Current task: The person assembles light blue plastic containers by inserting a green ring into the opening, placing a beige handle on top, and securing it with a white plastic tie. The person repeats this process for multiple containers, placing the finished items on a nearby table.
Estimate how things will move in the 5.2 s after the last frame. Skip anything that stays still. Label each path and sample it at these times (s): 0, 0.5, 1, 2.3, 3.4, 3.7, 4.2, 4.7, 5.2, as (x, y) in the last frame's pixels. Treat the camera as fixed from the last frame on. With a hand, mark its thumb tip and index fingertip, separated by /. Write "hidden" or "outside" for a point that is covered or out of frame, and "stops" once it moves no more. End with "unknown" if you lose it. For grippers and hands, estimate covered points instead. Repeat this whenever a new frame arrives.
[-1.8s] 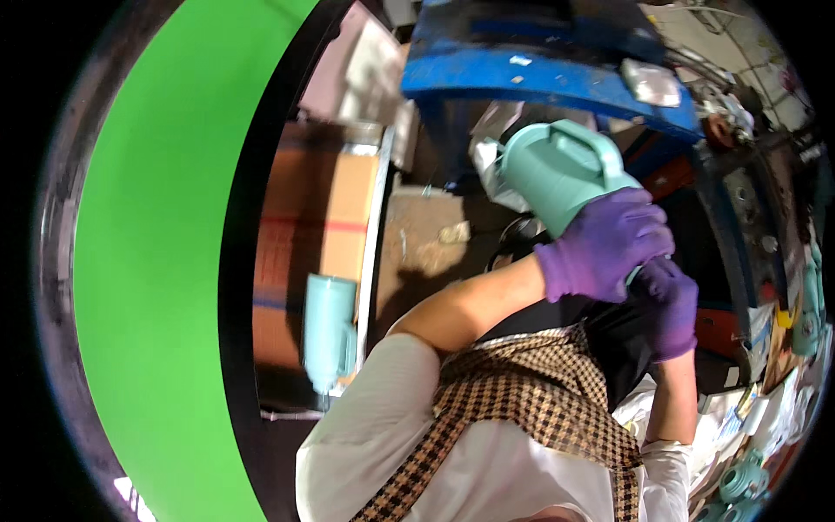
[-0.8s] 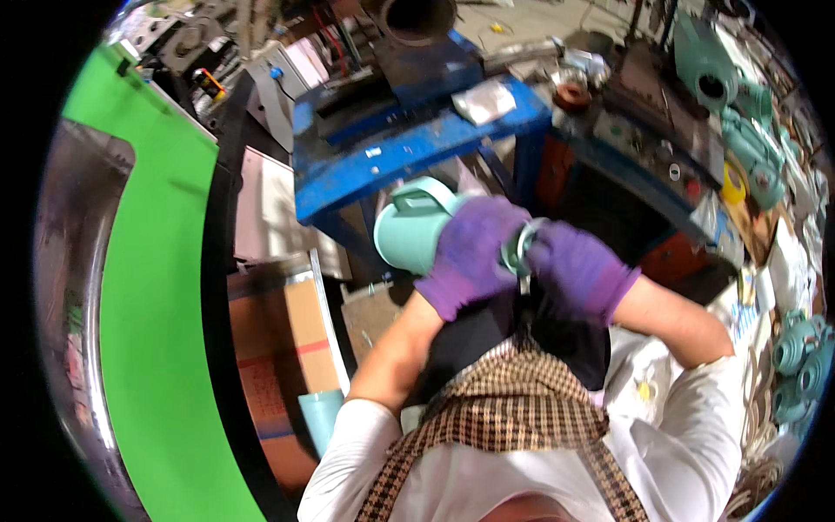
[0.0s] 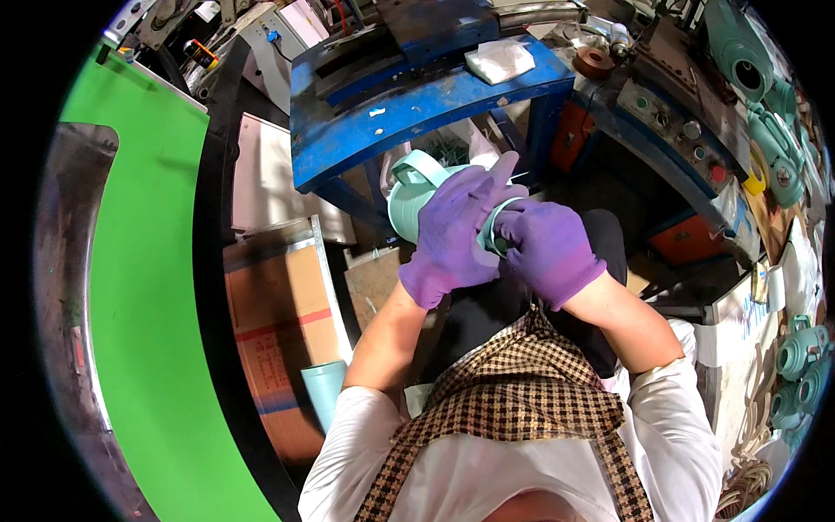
light blue plastic container: (437, 202) (449, 191) (363, 90) outside stops
light blue plastic container: (740, 50) (740, 50) (740, 50) (761, 58) (551, 267) (543, 272) (536, 279) (557, 279) (582, 284)
beige plastic handle: hidden hidden hidden hidden hidden (761, 201) (547, 226) (619, 116) (775, 404)
left hand: (520, 249)/(512, 155) (531, 265)/(542, 208) (332, 192)/(347, 176) (516, 150)/(506, 116) (561, 147)/(567, 157) (538, 149)/(552, 157) (518, 161)/(543, 170) (569, 183)/(579, 157) (553, 350)/(586, 315)
right hand: (503, 248)/(505, 237) (533, 281)/(513, 249) (567, 219)/(555, 208) (754, 99)/(753, 90) (769, 391)/(769, 392) (742, 307)/(749, 290) (568, 267)/(567, 230) (621, 186)/(589, 146) (595, 183)/(574, 162)

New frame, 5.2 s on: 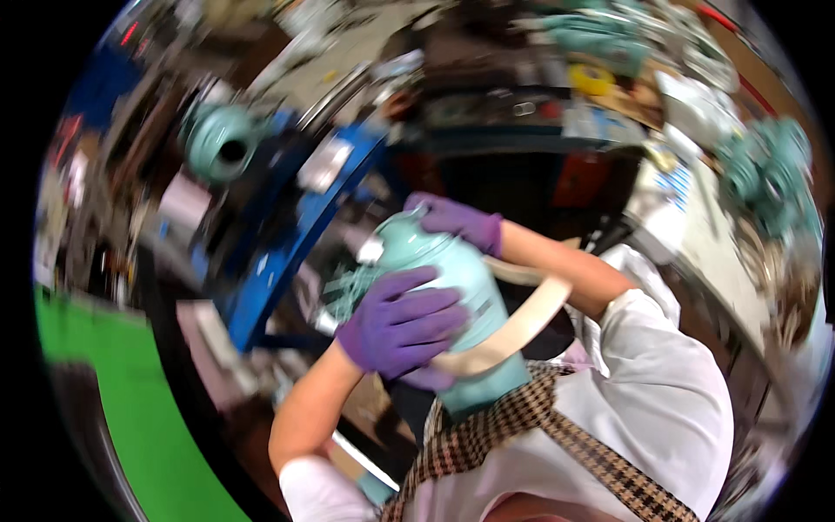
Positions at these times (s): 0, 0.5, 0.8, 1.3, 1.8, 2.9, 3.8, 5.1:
light blue plastic container: (222, 141) (202, 133) (241, 144) (204, 169) (488, 9) hidden hidden hidden
light blue plastic container: (450, 307) (678, 166) (726, 131) (727, 116) stops
light blue plastic container: (376, 488) (376, 488) (376, 488) (376, 488) (376, 488) (376, 488) (309, 467) (468, 242)
beige plastic handle: (522, 326) (714, 183) (750, 124) hidden hidden hidden hidden hidden
left hand: (454, 371)/(459, 329) (220, 165)/(216, 133) (247, 255)/(204, 242) (312, 213)/(308, 184) (433, 80)/(400, 82) (320, 449)/(321, 445) (333, 472)/(304, 474) (390, 315)/(363, 282)
right hand: (415, 223)/(397, 217) (723, 252)/(705, 233) (709, 157)/(731, 154) (740, 140)/(746, 129) (663, 202)/(669, 186) (673, 179)/(674, 168) (474, 304)/(447, 296) (512, 355)/(494, 335)

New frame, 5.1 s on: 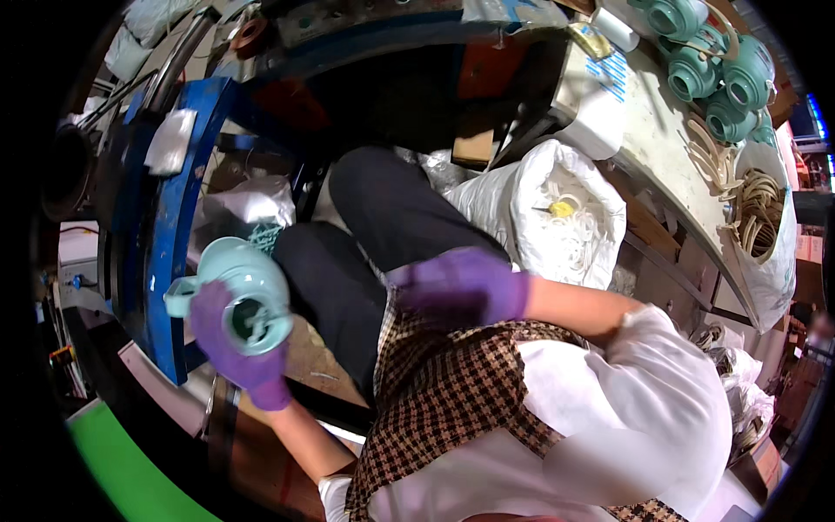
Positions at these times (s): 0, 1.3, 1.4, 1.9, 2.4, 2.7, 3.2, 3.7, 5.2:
light blue plastic container: (243, 294) (192, 359) (189, 360) (183, 351) (204, 300) (222, 300) (219, 353) (162, 410) (320, 236)
yellow-handled knife: (558, 209) (335, 284) (328, 304) (331, 339) (515, 217) (570, 219) hidden hidden (568, 212)
white plastic ring: hidden hidden hidden hidden hidden hidden (531, 191) (254, 325) hidden
left hand: (274, 306)/(227, 286) (293, 287)/(242, 284) (293, 286)/(238, 287) (292, 308)/(256, 298) (189, 317)/(156, 320) (198, 326)/(155, 330) (246, 357)/(185, 353) (259, 328)/(199, 322) (395, 347)/(412, 328)
right hand: (430, 312)/(400, 298) (326, 282)/(344, 283) (314, 304)/(340, 308) (309, 326)/(328, 351) (506, 251)/(491, 234) (561, 243)/(560, 230) (543, 192)/(537, 164) (283, 350)/(253, 341) (596, 93)/(599, 85)

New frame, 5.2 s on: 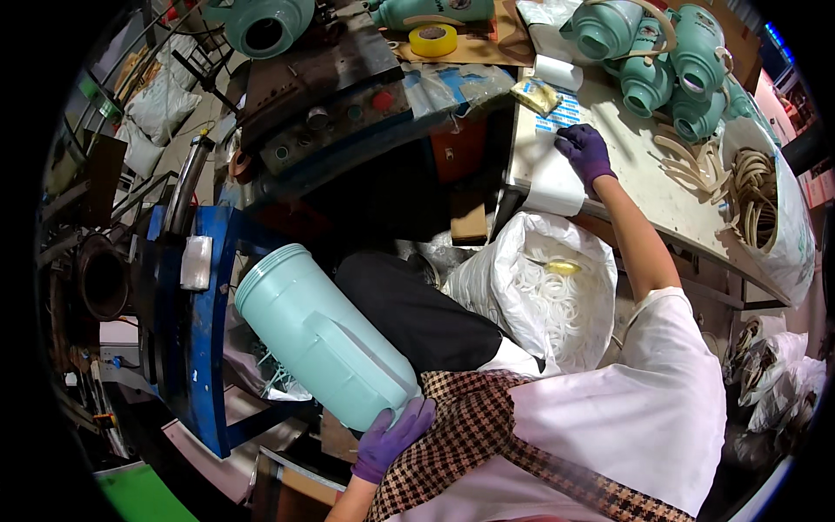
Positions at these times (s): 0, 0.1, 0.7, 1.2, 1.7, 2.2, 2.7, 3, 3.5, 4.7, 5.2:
light blue plastic container: (267, 22) (267, 22) (267, 22) (267, 22) (267, 22) (267, 22) (267, 22) (249, 62) (290, 374) (341, 369) (321, 397)
light blue plastic container: (326, 339) (325, 339) (335, 338) (304, 371) (226, 429) (81, 302) (95, 350) stops
beige plastic handle: hidden hidden hidden hidden hidden hidden hidden hidden hidden (722, 123) (183, 271)
small blue sticker: hidden hidden (502, 153) (291, 290) hidden hidden hidden hidden hidden hidden hidden
left hand: (410, 421)/(423, 404) (406, 418)/(427, 402) (423, 406)/(445, 391) (367, 433)/(389, 394) (307, 489)/(270, 483) (130, 277)/(112, 251) (161, 290)/(137, 239) (276, 315)/(203, 297) (159, 365)/(158, 331) (231, 309)/(251, 290) (228, 344)/(248, 309)
right hand: (558, 145)/(560, 135) (556, 140)/(559, 133) (507, 165)/(504, 152) (289, 288)/(262, 247) (271, 274)/(254, 248) (355, 300)/(343, 293) (320, 89)/(284, 51) (298, 133)/(292, 119) (677, 162)/(678, 169) (665, 124)/(669, 111) (276, 273)/(251, 262)

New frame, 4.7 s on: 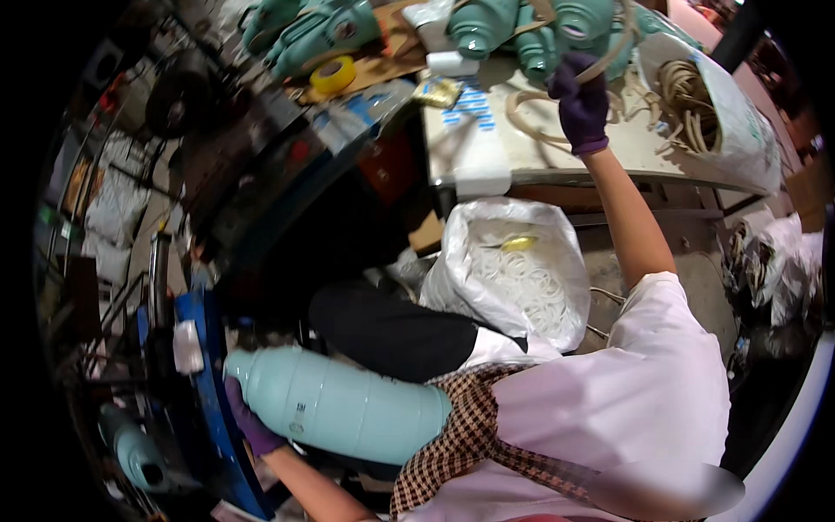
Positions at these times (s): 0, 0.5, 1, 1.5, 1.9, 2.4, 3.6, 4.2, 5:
light blue plastic container: (339, 405) (324, 421) (327, 425) (335, 417) (353, 402) (461, 92) (587, 29) stops
light blue plastic container: (137, 453) (137, 453) (137, 453) (137, 453) (137, 453) (137, 453) (147, 207) hidden hidden
beige plastic handle: (618, 46) (171, 348) (161, 408) (179, 347) (359, 358) (535, 79) (618, 51) stops
left hand: (226, 379)/(240, 358) (225, 407)/(234, 373) (217, 421)/(216, 380) (250, 418)/(247, 404) (322, 409)/(315, 401) (301, 471)/(279, 438) (152, 297)/(151, 306) (175, 113)/(152, 119) (371, 473)/(375, 469)
right hand: (559, 71)/(559, 56) (244, 336)/(221, 333) (282, 405)/(247, 407) (254, 290)/(238, 323) (259, 319)/(257, 312) (554, 78)/(552, 66) (533, 129)/(534, 113) (540, 128)/(538, 113) (566, 251)/(578, 219)

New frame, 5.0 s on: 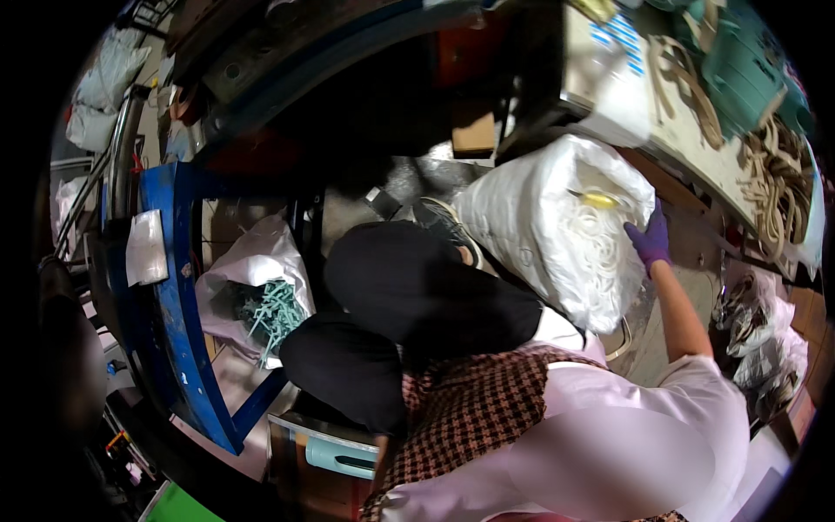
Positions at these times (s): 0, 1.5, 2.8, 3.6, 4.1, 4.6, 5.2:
yellow-handled knife: (596, 200) (596, 200) (596, 200) (596, 200) (616, 177) (326, 180) (273, 258)
white sack of plastic rings: (574, 228) (574, 228) (574, 228) (584, 239) (594, 250) (375, 249) (303, 261)
left hand: (349, 396)/(352, 391) (443, 218)/(430, 226) (427, 206)/(416, 201) (506, 223)/(498, 209) (487, 230)/(481, 202) (334, 307)/(331, 317) (309, 331)/(312, 331)
right hand: (629, 223)/(651, 198) (486, 190)/(490, 185) (673, 201)/(690, 197) (652, 223)/(648, 207) (679, 185)/(670, 166) (397, 37)/(369, 9) (254, 189)/(244, 173)

